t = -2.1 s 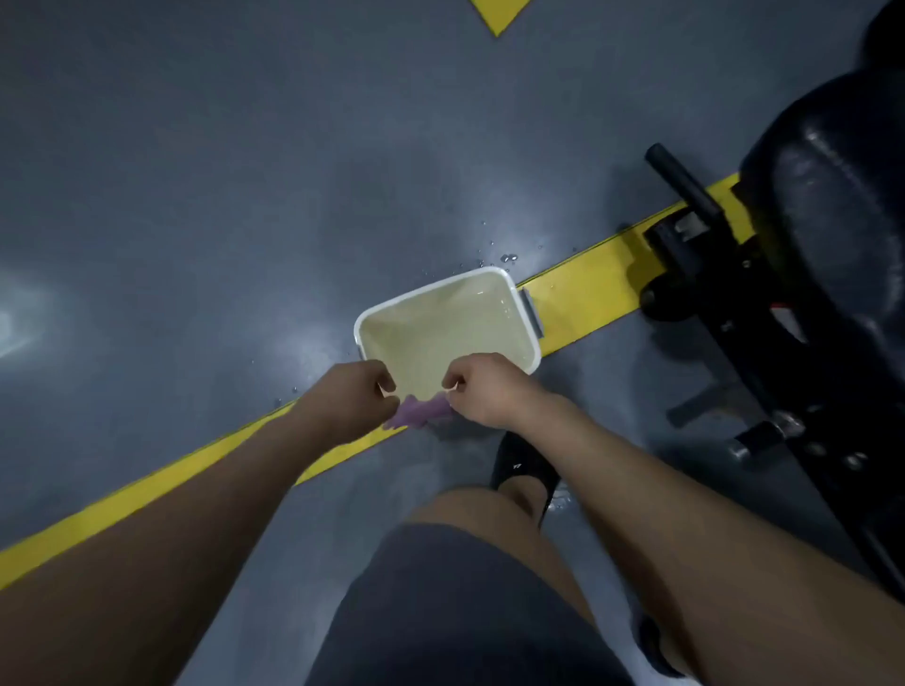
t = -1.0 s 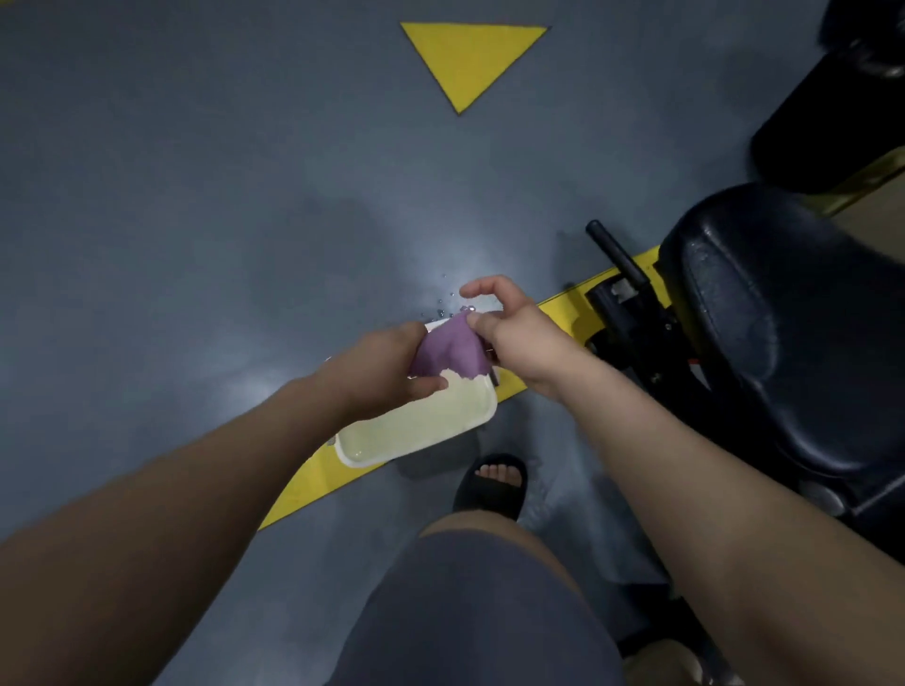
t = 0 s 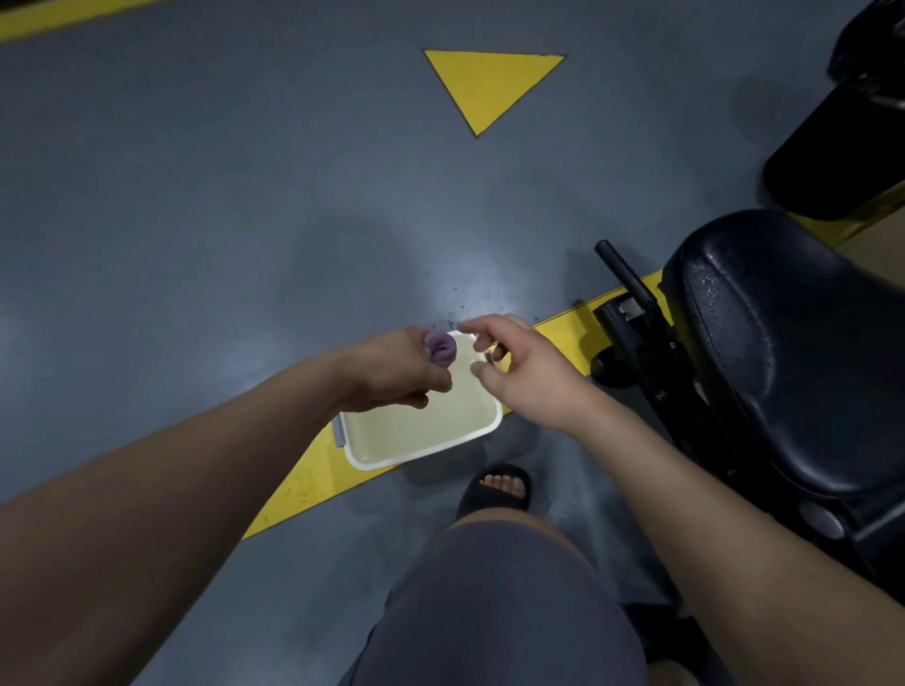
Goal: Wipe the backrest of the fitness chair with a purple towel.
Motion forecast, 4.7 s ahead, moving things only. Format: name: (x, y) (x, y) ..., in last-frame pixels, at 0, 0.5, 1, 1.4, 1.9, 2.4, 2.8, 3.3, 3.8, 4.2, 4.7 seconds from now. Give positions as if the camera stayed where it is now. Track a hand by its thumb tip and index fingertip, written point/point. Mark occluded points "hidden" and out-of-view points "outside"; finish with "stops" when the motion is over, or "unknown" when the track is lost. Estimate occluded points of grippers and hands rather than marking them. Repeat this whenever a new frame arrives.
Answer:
purple and grey towel: (440, 348) (427, 342) (420, 334) (414, 328) (407, 320) hidden hidden hidden hidden hidden (462, 314)
left hand: (447, 388)/(438, 361) (432, 387)/(421, 360) (394, 335)/(398, 344) (414, 335)/(399, 339) (411, 381)/(384, 344) (392, 348)/(396, 356) (400, 334)/(397, 339) (409, 351)/(400, 356) (405, 382)/(395, 355) (376, 358)/(380, 362) (454, 343)/(433, 343)
right hand: (473, 362)/(457, 333) (443, 361)/(423, 309) (438, 353)/(444, 356) (424, 370)/(433, 364) (411, 314)/(425, 316) (451, 336)/(450, 346) (441, 349)/(442, 357) (429, 384)/(433, 380) (430, 338)/(441, 336) (424, 369)/(429, 374) (485, 319)/(477, 326)

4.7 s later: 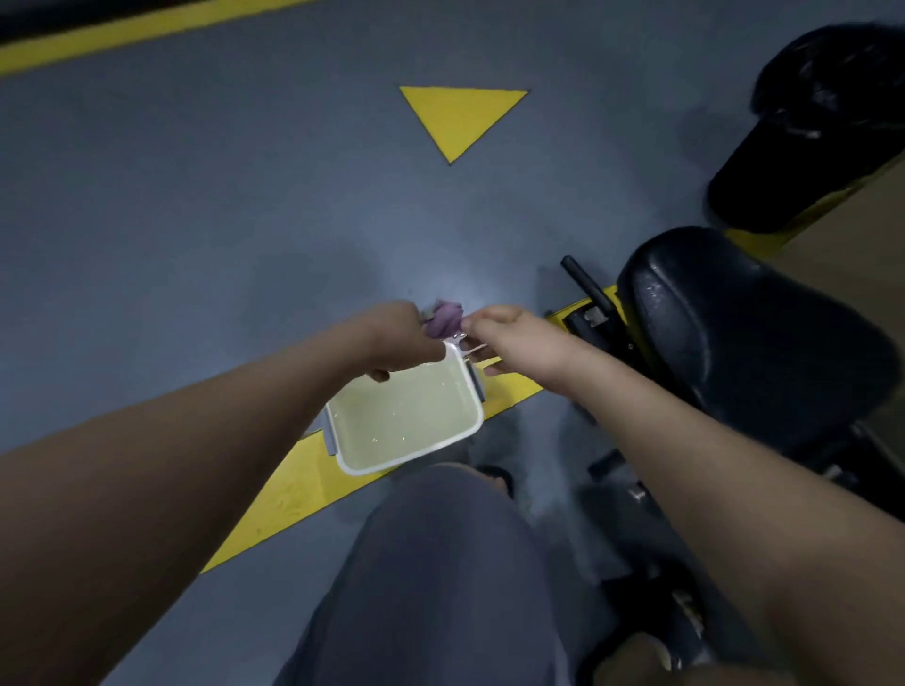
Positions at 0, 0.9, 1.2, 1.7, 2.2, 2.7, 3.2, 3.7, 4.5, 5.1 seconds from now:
purple and grey towel: (444, 321) (871, 427) (882, 429) (864, 420) (897, 399) (883, 373) outside (842, 397) (793, 419) (797, 371)
left hand: (437, 347)/(420, 347) (855, 387)/(848, 406) (892, 400)/(895, 387) (858, 379)/(864, 348) outside/(860, 380) (889, 330)/(845, 336) outside/(902, 386) (795, 320)/(801, 337) (746, 383)/(743, 367) (712, 414)/(738, 351)
right hand: (464, 325)/(457, 332) (886, 432)/(872, 413) (885, 451)/outside (903, 412)/outside outside (878, 409)/outside outside outside/(877, 418) (785, 435)/(780, 417) (810, 388)/(830, 358)

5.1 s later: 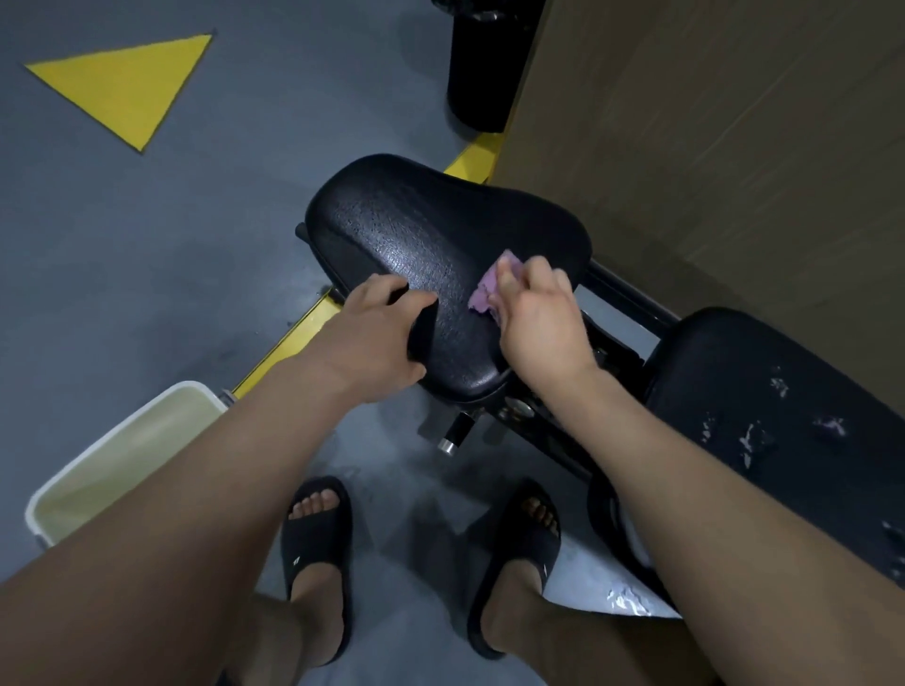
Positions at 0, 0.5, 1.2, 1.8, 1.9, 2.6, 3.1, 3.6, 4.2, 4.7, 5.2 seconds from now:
purple and grey towel: (495, 284) (465, 334) (500, 295) (517, 273) (521, 259) (481, 202) (472, 198) (449, 192) (501, 183) (437, 175) (387, 170)
left hand: (423, 368)/(429, 288) (412, 362)/(431, 288) (452, 356)/(433, 288) (464, 368)/(430, 301) (465, 364)/(432, 300) (465, 363)/(433, 300) (466, 365)/(431, 280) (465, 364)/(430, 279) (466, 362)/(431, 280) (467, 361)/(432, 280) (420, 335)/(398, 263)
right hand: (509, 298)/(517, 259) (475, 351)/(471, 308) (503, 301)/(500, 267) (519, 287)/(512, 257) (527, 272)/(520, 241) (494, 202)/(483, 193) (483, 200)/(479, 170) (459, 194)/(451, 177) (498, 182)/(508, 195) (434, 167)/(443, 158) (400, 171)/(395, 150)

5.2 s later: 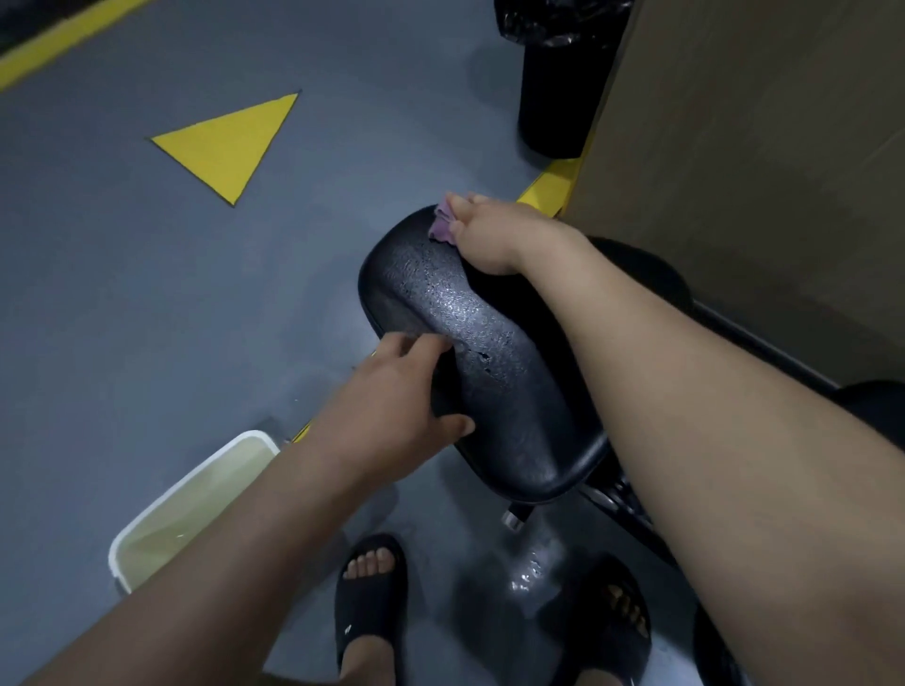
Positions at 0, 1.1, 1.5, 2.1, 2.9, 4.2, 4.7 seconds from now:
purple and grey towel: (445, 222) (520, 313) (491, 255) (494, 317) (472, 372) (421, 236) (389, 234)
left hand: (474, 418)/(451, 332) (475, 417)/(449, 344) (471, 419)/(411, 323) (469, 420)/(417, 333) (427, 387)/(407, 325) (426, 400)/(403, 325) (425, 396)/(405, 323)
right hand: (458, 223)/(455, 199) (522, 345)/(505, 296) (481, 280)/(478, 236) (478, 356)/(466, 318) (457, 428)/(446, 384) (412, 255)/(406, 221) (372, 240)/(377, 234)

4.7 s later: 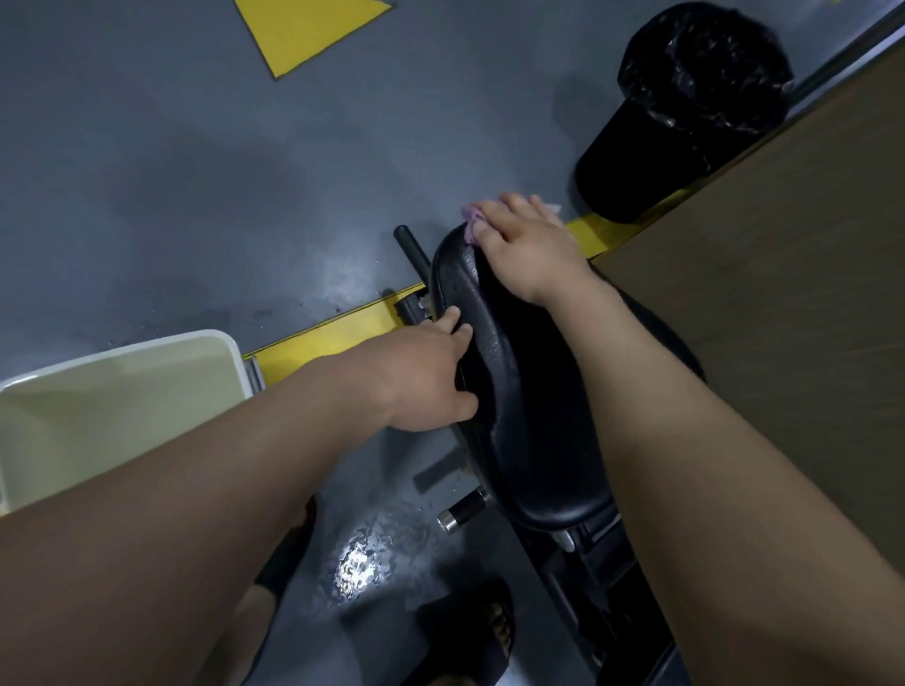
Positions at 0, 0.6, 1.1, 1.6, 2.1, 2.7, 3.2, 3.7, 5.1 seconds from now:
purple and grey towel: (488, 218) (504, 225) (519, 241) (517, 247) (465, 257) (452, 288) (498, 390) (602, 424) (605, 401)
left hand: (477, 391)/(475, 312) (483, 385)/(475, 310) (486, 388)/(475, 312) (472, 391)/(473, 313) (396, 341)/(378, 345) (365, 331)/(355, 327) (401, 374)/(464, 304) (469, 400)/(464, 303) (489, 419)/(468, 316)
right hand: (478, 217)/(469, 210) (490, 241)/(480, 212) (525, 239)/(539, 236) (526, 253)/(535, 216) (451, 302)/(445, 273) (438, 353)/(431, 340) (478, 459)/(461, 405) (580, 451)/(597, 398) (581, 429)/(598, 377)

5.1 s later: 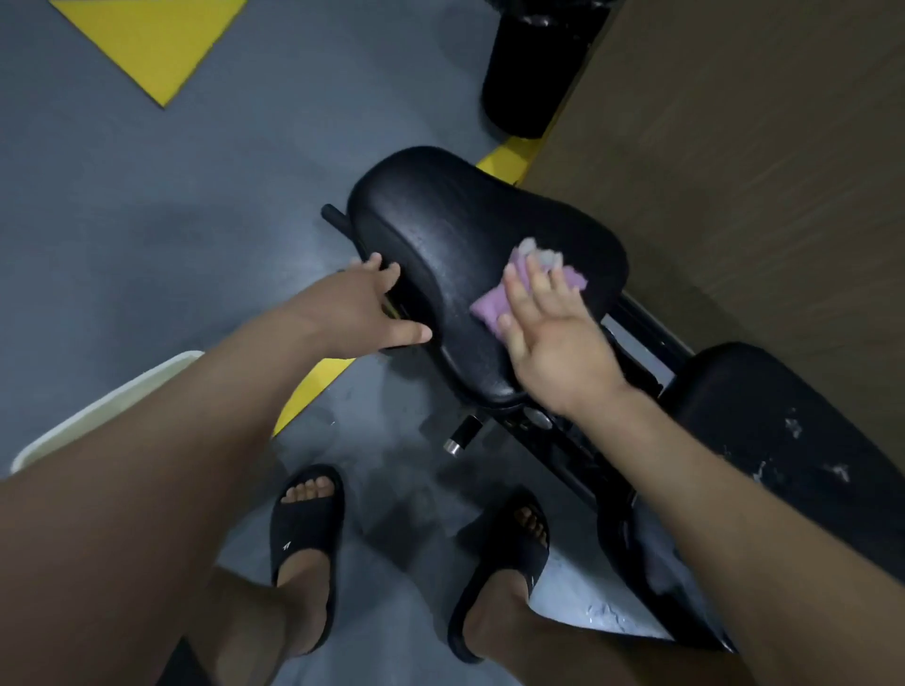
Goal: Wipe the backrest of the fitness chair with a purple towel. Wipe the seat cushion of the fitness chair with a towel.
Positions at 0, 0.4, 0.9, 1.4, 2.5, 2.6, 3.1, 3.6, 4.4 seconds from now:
purple and grey towel: (523, 284) (389, 247) (371, 230) (507, 369) (535, 310) stops
small pale pink rag: (715, 553) (715, 553) (715, 553) (715, 553) (793, 627) (794, 627) (729, 543) (892, 579) (744, 481)
left hand: (429, 331)/(390, 254) (329, 298)/(306, 310) (320, 297)/(290, 315) (446, 323)/(419, 338) (742, 578)/(715, 521) (751, 594)/(729, 545) (745, 508)/(716, 497) (872, 540)/(895, 544) (668, 515)/(703, 419)
right hand: (508, 313)/(515, 268) (384, 297)/(356, 256) (369, 282)/(344, 240) (539, 428)/(488, 372) (829, 683)/(791, 637) outside/(816, 672) (719, 578)/(737, 538) (899, 584)/outside (762, 510)/(745, 483)

